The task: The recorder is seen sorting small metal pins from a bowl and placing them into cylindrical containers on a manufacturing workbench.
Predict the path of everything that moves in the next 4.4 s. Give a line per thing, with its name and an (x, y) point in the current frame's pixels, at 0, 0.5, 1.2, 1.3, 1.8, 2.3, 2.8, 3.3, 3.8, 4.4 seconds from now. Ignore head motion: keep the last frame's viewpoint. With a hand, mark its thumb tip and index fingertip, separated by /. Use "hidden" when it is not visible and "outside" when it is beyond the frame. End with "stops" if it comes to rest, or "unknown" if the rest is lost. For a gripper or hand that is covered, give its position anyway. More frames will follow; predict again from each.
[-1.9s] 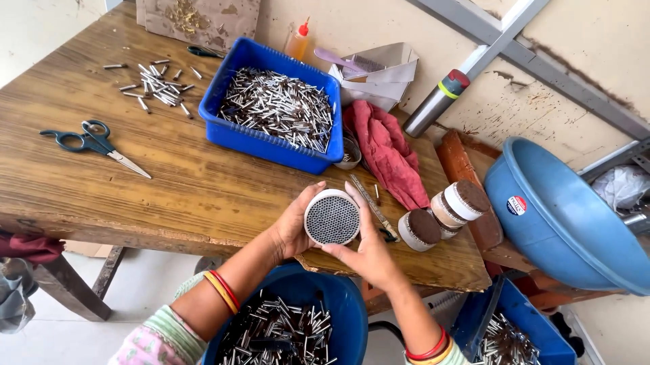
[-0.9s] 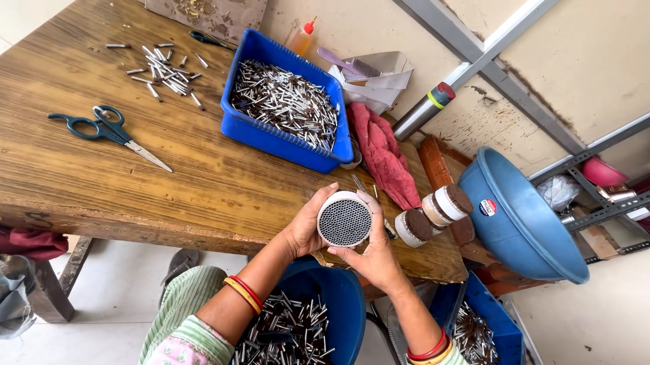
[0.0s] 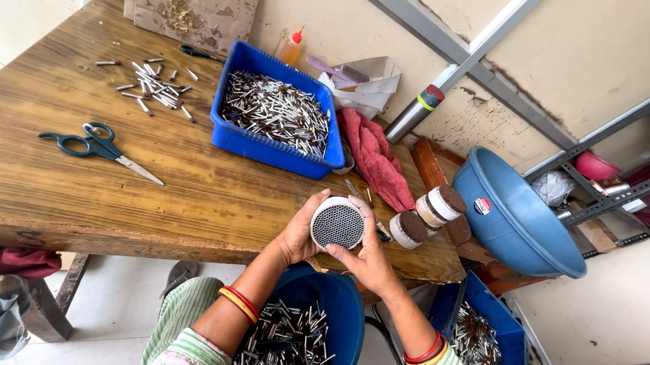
bunch of brown-bristled metal pins: hidden hidden hidden hidden hidden hidden hidden (335, 204) (334, 192) outside
left hand: (324, 189)/(349, 208) (324, 190)/(350, 208) (323, 188)/(351, 208) (323, 188)/(351, 209) (337, 199)/(350, 212) (342, 199)/(347, 215) (335, 196)/(342, 199) (346, 224)/(338, 179) (353, 206)/(348, 201) outside/(309, 360)
right hand: (326, 248)/(353, 198) (337, 237)/(353, 198) (360, 225)/(354, 197) (360, 226)/(353, 197) (330, 244)/(338, 198) (330, 241)/(347, 195) (331, 228)/(343, 196) (319, 244)/(365, 190) (327, 262)/(393, 208) outside/(330, 319)

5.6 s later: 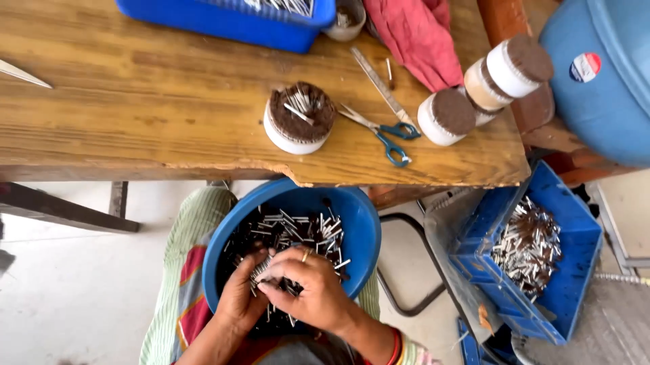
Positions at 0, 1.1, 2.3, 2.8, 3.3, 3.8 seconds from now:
bunch of brown-bristled metal pins: (269, 274) hidden (278, 275) stops
left hand: (257, 255)/(260, 249) (298, 281)/(300, 245) (301, 287)/(296, 249) (302, 286)/(301, 242) stops
right hand: (263, 284)/(265, 274) (278, 314)/(261, 272) (323, 257)/(316, 258) (324, 259)/(317, 258) (323, 261)/(315, 260) (316, 260)/(310, 265)

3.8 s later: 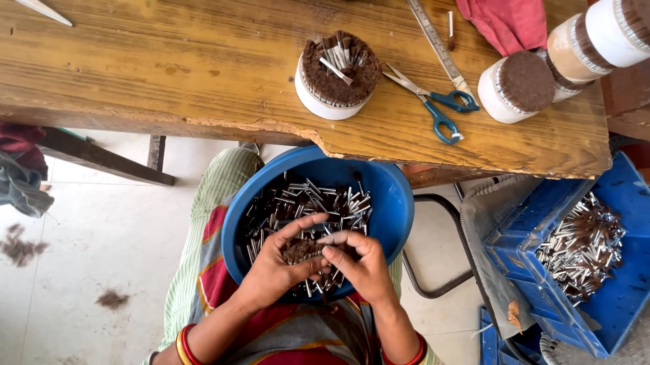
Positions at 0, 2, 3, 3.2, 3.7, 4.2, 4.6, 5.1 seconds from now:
bunch of brown-bristled metal pins: (303, 251) (280, 236) (299, 251) (300, 252) (304, 253) (301, 247) stops
left hand: (323, 263)/(325, 217) (293, 241)/(300, 213) (317, 262)/(319, 210) (320, 263)/(322, 213) (323, 268)/(328, 216) (317, 259)/(321, 214) (321, 263)/(325, 216) (321, 264)/(327, 218)

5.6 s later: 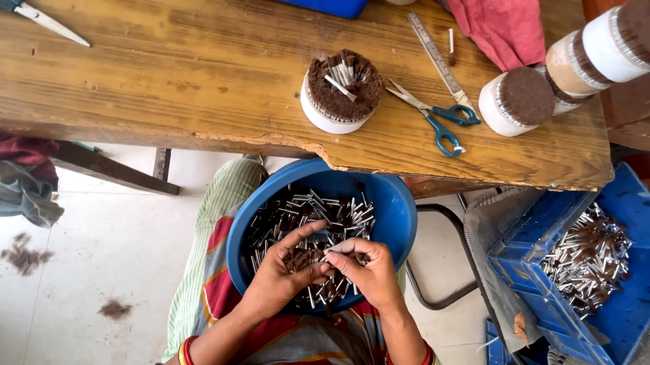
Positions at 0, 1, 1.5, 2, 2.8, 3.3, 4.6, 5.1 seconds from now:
bunch of brown-bristled metal pins: (304, 260) (303, 255) (304, 258) (308, 263) (294, 217) (285, 234) (300, 255) (303, 255)
left hand: (325, 268)/(326, 223) (322, 269)/(322, 220) (327, 272)/(328, 220) (328, 275)/(323, 219) (309, 219)/(317, 199) (299, 238)/(306, 217) (319, 266)/(319, 212) (322, 267)/(319, 212)
right hand: (328, 258)/(325, 253) (348, 237)/(342, 242) (344, 242)/(341, 246) (336, 238)/(335, 241) (334, 288)/(336, 282) (317, 271)/(321, 264) (336, 245)/(334, 245) (339, 241)/(336, 246)

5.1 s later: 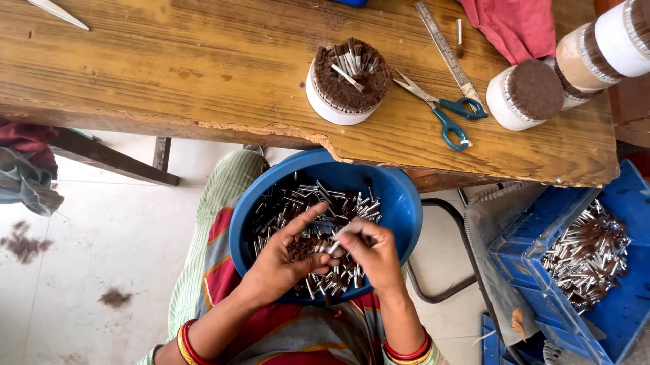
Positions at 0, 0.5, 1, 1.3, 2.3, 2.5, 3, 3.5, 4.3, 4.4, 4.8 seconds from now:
bunch of brown-bristled metal pins: (308, 247) (308, 246) (296, 238) (292, 242) (318, 251) (321, 255) (321, 250) (316, 260) (315, 255) stops
left hand: (327, 260)/(325, 205) (328, 258)/(329, 205) (317, 245)/(318, 200) (301, 224)/(311, 207) (330, 275)/(324, 211) (328, 274)/(325, 210) (334, 267)/(326, 212) (330, 269)/(325, 213) (327, 261)/(325, 214) (327, 262)/(323, 212) (331, 262)/(330, 213)
right hand: (344, 234)/(340, 239) (332, 238)/(330, 239) (353, 213)/(346, 222) (310, 112)/(312, 114) (361, 289)/(320, 281) (353, 293)/(320, 280) (353, 244)/(344, 242) (352, 245)/(347, 244) (351, 239)/(347, 235) (353, 241)/(348, 241) (363, 236)/(351, 235)

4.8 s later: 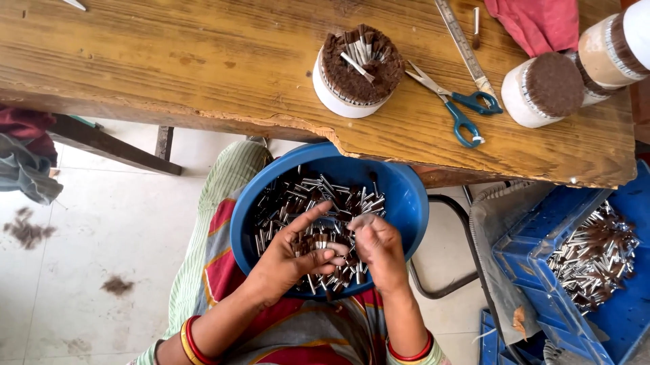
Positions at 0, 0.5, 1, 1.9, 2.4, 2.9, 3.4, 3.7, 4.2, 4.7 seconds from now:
bunch of brown-bristled metal pins: (313, 245) (315, 248) (313, 253) (315, 252) (315, 256) (308, 249) (299, 238) (294, 239) (301, 251) (300, 250)
teal-handled scissors: (449, 99) (449, 99) (449, 99) (449, 99) (449, 99) (449, 99) (464, 130) (369, 237) (353, 260) (358, 261)
left hand: (330, 255)/(330, 206) (330, 255)/(332, 208) (333, 269)/(336, 210) (330, 258)/(332, 215) (335, 265)/(335, 214) (321, 248)/(328, 229) (310, 238)/(321, 215) (308, 241)/(320, 222) (315, 266)/(328, 211) (315, 263)/(329, 207)
right hand: (363, 230)/(351, 229) (362, 239)/(358, 242) (344, 240)/(338, 243) (353, 238)/(337, 245) (335, 235)/(331, 238) (401, 199)/(402, 202) (471, 160)/(481, 124) (389, 262)/(390, 219) (377, 287)/(358, 247) (382, 284)/(364, 251)

